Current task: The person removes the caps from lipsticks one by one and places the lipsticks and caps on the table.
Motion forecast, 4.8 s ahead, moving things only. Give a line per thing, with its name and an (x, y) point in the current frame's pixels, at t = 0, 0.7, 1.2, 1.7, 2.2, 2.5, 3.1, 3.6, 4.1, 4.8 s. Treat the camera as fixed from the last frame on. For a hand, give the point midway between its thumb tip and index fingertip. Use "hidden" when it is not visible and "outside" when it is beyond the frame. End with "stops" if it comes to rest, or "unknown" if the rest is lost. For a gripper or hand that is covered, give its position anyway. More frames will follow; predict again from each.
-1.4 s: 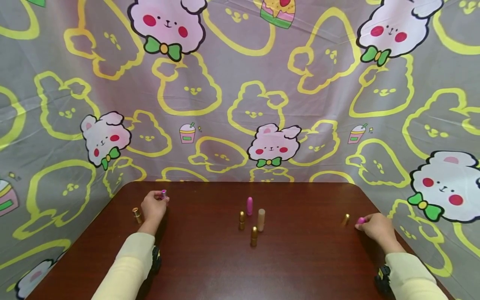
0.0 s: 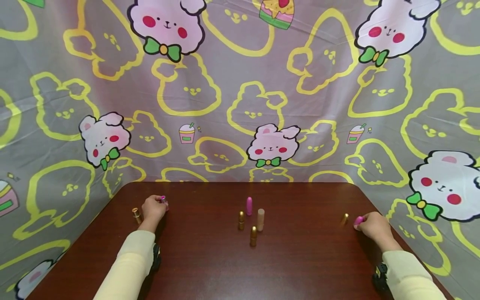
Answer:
beige lipstick base: (260, 227) (260, 227) (260, 227) (260, 227) (260, 227) (260, 227) (260, 226) (262, 224) (263, 216) (260, 204)
beige lipstick cap: (261, 215) (261, 215) (261, 215) (261, 215) (261, 215) (261, 214) (261, 214) (264, 212) (267, 204) (268, 193)
left hand: (163, 204) (164, 205) (164, 205) (164, 206) (164, 206) (164, 206) (164, 205) (164, 204) (161, 194) (177, 178)
right hand: (360, 227) (357, 209) (316, 203) (283, 207) (264, 215) (259, 218) (259, 218) (262, 215) (265, 208) (267, 196)

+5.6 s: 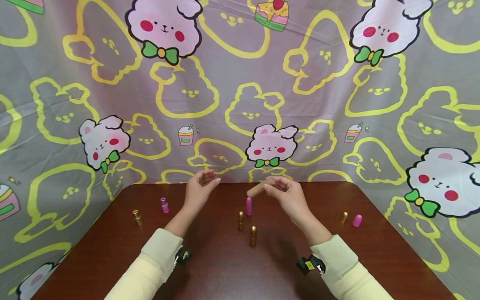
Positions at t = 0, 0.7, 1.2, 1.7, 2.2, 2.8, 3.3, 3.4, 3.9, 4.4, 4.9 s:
beige lipstick base: (253, 193) (249, 183) (246, 178) (244, 175) (243, 174) (243, 173) (243, 174) (243, 174) (243, 175) (237, 172) (234, 174)
beige lipstick cap: (264, 185) (262, 177) (261, 174) (260, 173) (259, 173) (259, 173) (259, 174) (258, 174) (258, 175) (272, 173) (276, 174)
left hand: (216, 176) (234, 180) (240, 179) (243, 178) (245, 175) (244, 175) (244, 175) (243, 175) (243, 176) (229, 174) (225, 175)
right hand: (265, 184) (265, 176) (264, 173) (262, 171) (263, 172) (262, 173) (261, 173) (261, 173) (261, 173) (273, 171) (278, 173)

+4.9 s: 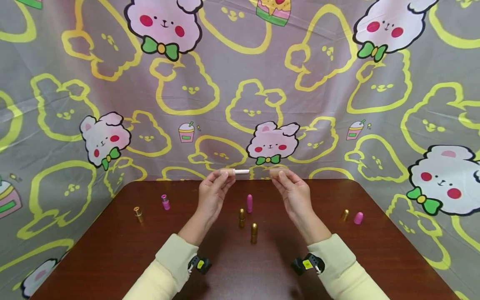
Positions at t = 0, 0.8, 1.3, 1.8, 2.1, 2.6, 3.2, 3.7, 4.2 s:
beige lipstick base: (235, 172) (221, 176) (213, 179) (202, 182) (194, 184) (179, 189) (163, 199) (159, 204) (157, 207)
beige lipstick cap: (277, 172) (288, 175) (299, 179) (307, 183) (309, 185) (317, 191) (323, 196) (324, 199) hidden
left hand: (226, 173) (212, 176) (206, 179) (199, 183) (194, 188) (181, 192) (164, 203) (158, 208) (157, 210)
right hand: (279, 171) (290, 173) (302, 177) (307, 181) (310, 183) (318, 190) (323, 199) (327, 201) (327, 203)

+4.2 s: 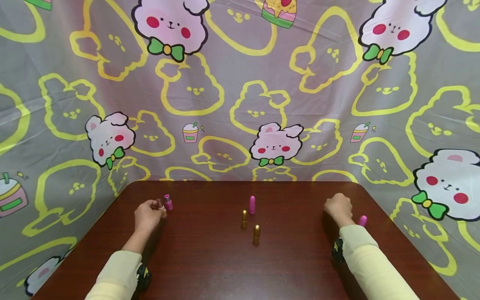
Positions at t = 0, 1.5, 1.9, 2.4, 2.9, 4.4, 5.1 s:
right hand: (331, 205) (330, 205) (330, 205) (323, 199) (292, 196) (254, 233) (254, 234)

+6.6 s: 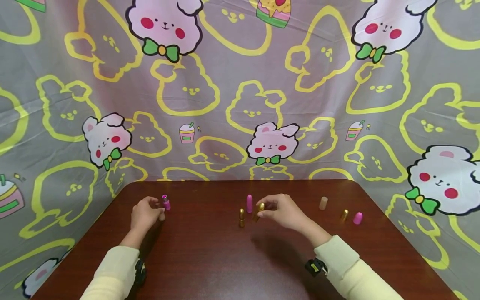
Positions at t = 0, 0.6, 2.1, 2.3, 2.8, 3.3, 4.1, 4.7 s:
gold lipstick base: (257, 216) (257, 201) (256, 175) (254, 175) (250, 175) (249, 175) stops
gold lipstick cap: (261, 208) (266, 195) (270, 173) (270, 172) (265, 173) stops
left hand: (159, 207) (165, 192) (235, 177) (242, 177) (250, 176) (250, 176) (249, 177) (243, 177)
right hand: (257, 212) (262, 198) (268, 173) (267, 172) (262, 172) (261, 173) (258, 174) (263, 173)

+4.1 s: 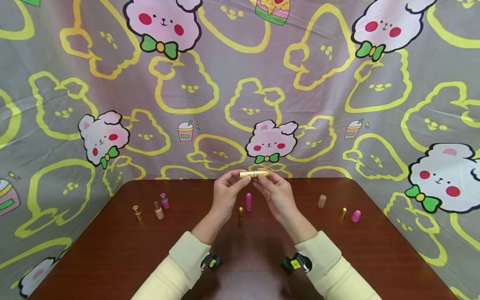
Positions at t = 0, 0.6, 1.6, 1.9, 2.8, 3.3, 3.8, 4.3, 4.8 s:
gold lipstick base: (247, 174) (244, 174) (217, 173) (213, 174) (193, 178) (181, 181) (165, 182) (151, 185) (136, 191)
gold lipstick cap: (261, 173) (265, 172) (285, 173) (290, 174) (314, 180) (321, 186) (325, 192) (324, 198) (324, 205)
left hand: (248, 175) (243, 175) (213, 174) (209, 174) (192, 178) (181, 180) (166, 180) (151, 187) (135, 189)
right hand: (258, 172) (262, 171) (282, 172) (287, 173) (310, 180) (318, 186) (324, 195) (323, 204) (325, 211)

